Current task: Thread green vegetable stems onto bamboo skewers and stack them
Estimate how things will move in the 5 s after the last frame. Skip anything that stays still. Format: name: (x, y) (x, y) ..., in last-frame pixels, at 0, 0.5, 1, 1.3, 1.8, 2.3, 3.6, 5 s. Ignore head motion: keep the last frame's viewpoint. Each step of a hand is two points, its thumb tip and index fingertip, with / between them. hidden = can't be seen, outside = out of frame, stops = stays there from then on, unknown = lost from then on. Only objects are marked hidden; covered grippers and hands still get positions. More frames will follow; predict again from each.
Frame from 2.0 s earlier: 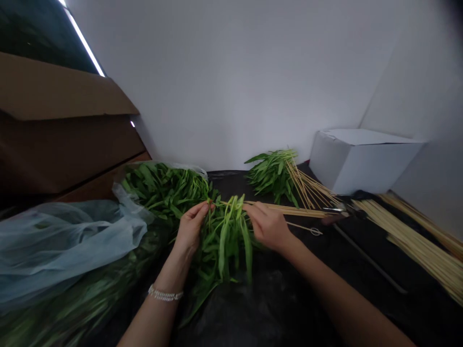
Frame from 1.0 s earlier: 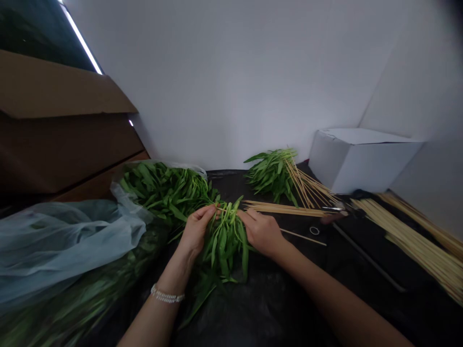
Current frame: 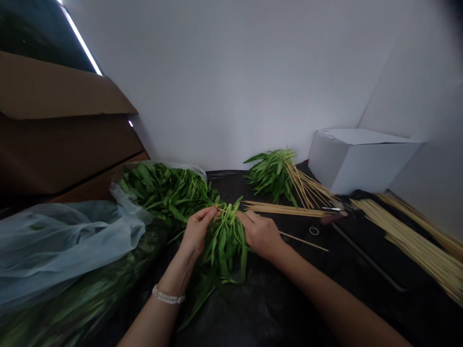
bamboo skewer loaded with greens: (252, 222) (252, 223) (250, 226) (248, 228) (248, 223) (227, 195) (300, 163) (299, 172)
left hand: (219, 210)/(218, 207) (221, 211)/(220, 210) (221, 212)/(222, 211) (223, 213)/(222, 212) (232, 226)/(231, 213) (203, 205)/(204, 198) (210, 204)/(225, 207) (218, 210)/(228, 211)
right hand: (243, 224)/(235, 214) (244, 225)/(235, 215) (243, 227)/(234, 218) (241, 226)/(232, 222) (242, 220)/(234, 215) (266, 197)/(264, 192) (296, 184)/(297, 179) (305, 197)/(299, 183)

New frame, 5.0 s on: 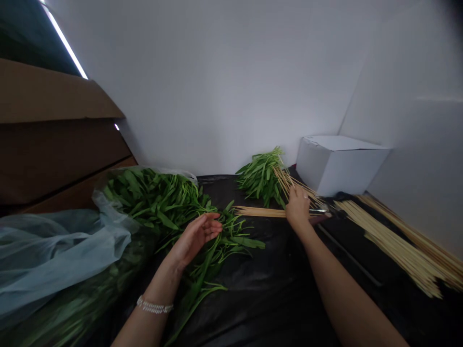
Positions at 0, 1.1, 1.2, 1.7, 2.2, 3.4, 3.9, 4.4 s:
bamboo skewer: hidden hidden (277, 212) (260, 213) (254, 224) (240, 214) (221, 213) (206, 229)
leafy green stem: hidden hidden (202, 260) (203, 252) (199, 248) (199, 246) (201, 245) (194, 250)
left hand: (208, 216)/(218, 216) (220, 235)/(220, 232) (221, 231)/(221, 224) (211, 220)/(214, 215) (204, 214)/(204, 212) (208, 215)/(207, 214) (208, 215)/(209, 214) (194, 212)/(194, 208)
right hand: (293, 200)/(287, 187) (266, 213)/(262, 212) (266, 210)/(262, 209) (245, 210)/(242, 203) (240, 224)/(230, 216) (244, 218)/(235, 214) (228, 234)/(218, 222) (240, 222)/(226, 212)

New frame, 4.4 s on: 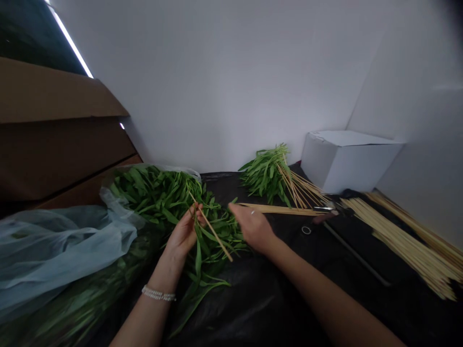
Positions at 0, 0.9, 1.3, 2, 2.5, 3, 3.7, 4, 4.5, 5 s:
bamboo skewer: (210, 226) (231, 226) (232, 227) (232, 226) (231, 226) (232, 227) (232, 227) (231, 225) (252, 208) (254, 214)
leafy green stem: (198, 246) (219, 249) (219, 250) (219, 249) (218, 249) (218, 249) (218, 249) (217, 248) (211, 242) (206, 241)
left hand: (198, 209)/(198, 205) (227, 223)/(229, 222) (227, 223)/(228, 223) (227, 223)/(229, 223) (227, 223)/(229, 223) (227, 223)/(229, 223) (227, 223)/(229, 223) (226, 222)/(227, 221) (216, 214)/(216, 213) (214, 212)/(214, 210)
right hand: (243, 219)/(230, 209) (273, 208)/(273, 209) (272, 204)/(270, 205) (270, 209)/(269, 211) (273, 210)/(270, 213) (272, 208)/(272, 210) (271, 207)/(271, 210) (261, 200)/(259, 202) (253, 213)/(254, 217) (244, 211)/(239, 207)

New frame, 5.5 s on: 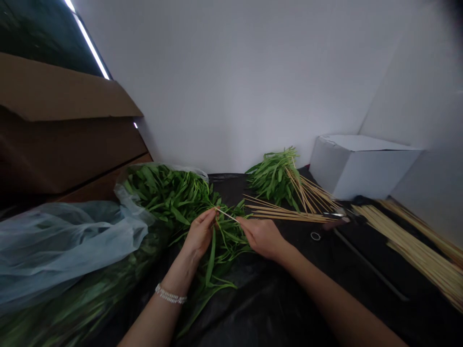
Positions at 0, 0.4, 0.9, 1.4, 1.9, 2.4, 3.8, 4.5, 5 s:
bamboo skewer: (253, 230) (252, 233) (253, 233) (254, 232) (253, 233) (251, 232) (271, 200) (261, 221) (261, 221)
leafy green stem: (213, 243) (213, 244) (214, 244) (214, 244) (219, 245) (230, 243) (252, 216) (234, 239) (234, 239)
leafy green stem: hidden hidden hidden hidden hidden (206, 293) (213, 278) (205, 243) (205, 242)
left hand: (218, 211)/(217, 209) (216, 210)/(215, 207) (217, 211)/(215, 207) (220, 212)/(217, 209) (218, 211)/(216, 212) (230, 218)/(229, 219) (236, 250)/(236, 248) (217, 211)/(218, 208) (218, 212)/(218, 210)
right hand: (243, 227)/(235, 220) (241, 230)/(234, 222) (242, 229)/(235, 224) (244, 230)/(236, 222) (243, 232)/(235, 222) (242, 230)/(235, 224) (269, 201)/(260, 194) (251, 223)/(240, 216) (252, 223)/(241, 216)

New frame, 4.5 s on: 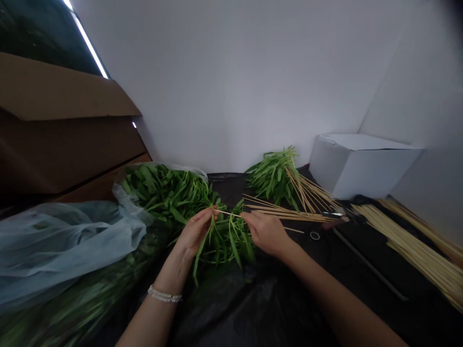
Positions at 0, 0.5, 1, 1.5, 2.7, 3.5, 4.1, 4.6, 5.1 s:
bamboo skewer: (260, 221) (260, 221) (261, 222) (260, 225) (261, 218) (274, 204) (272, 205) (268, 221) (262, 221)
leafy green stem: (233, 239) (233, 239) (233, 240) (232, 242) (240, 235) (247, 213) (247, 212) (247, 201) (235, 212)
leafy green stem: (203, 243) (203, 243) (206, 247) (210, 249) (225, 239) (236, 216) (237, 213) (242, 208) (227, 216)
leafy green stem: hidden hidden hidden hidden hidden (217, 254) (223, 246) (197, 257) (208, 261)
left hand: (216, 211)/(216, 208) (217, 212)/(217, 210) (218, 214)/(217, 212) (219, 216)/(217, 214) (224, 216)/(226, 214) (199, 245)/(195, 244) (210, 214)/(205, 208) (227, 220)/(225, 220) (242, 237)/(242, 244)
right hand: (250, 223)/(239, 216) (251, 223)/(240, 216) (251, 226)/(241, 218) (248, 227)/(239, 219) (253, 218)/(244, 212) (268, 201)/(262, 193) (267, 201)/(260, 197) (255, 203)/(263, 206) (244, 212)/(249, 217)

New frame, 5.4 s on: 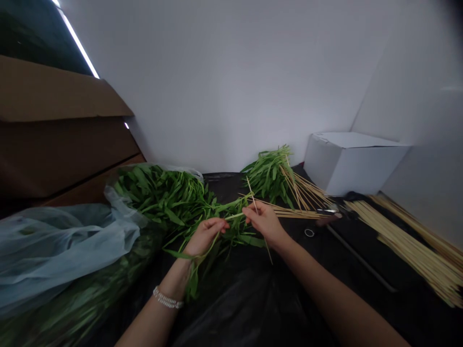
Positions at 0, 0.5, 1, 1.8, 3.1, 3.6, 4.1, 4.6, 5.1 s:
bamboo skewer: (259, 219) (257, 221) (259, 221) (263, 224) (256, 226) stops
leafy green stem: (233, 207) hidden hidden (238, 224) (236, 246) stops
leafy green stem: (224, 209) hidden hidden (227, 229) (224, 262) (220, 258) (221, 258) (222, 263) (225, 261)
leafy green stem: (205, 253) (224, 241) (226, 243) (222, 252) (208, 255) (206, 250) (207, 250) (210, 256) (214, 254)
left hand: (227, 221)/(227, 227) (230, 221)/(224, 208) (236, 220)/(235, 221) (119, 337)/(122, 344) (215, 221)/(215, 219) (213, 220)/(212, 217) (214, 221)/(212, 218) (218, 225)/(217, 224) (220, 224)/(222, 223)
right hand: (241, 208)/(246, 213) (243, 207)/(246, 210) (243, 208)/(245, 212) (252, 202)/(249, 208) (239, 225)/(234, 225) (240, 226)/(233, 223) stops

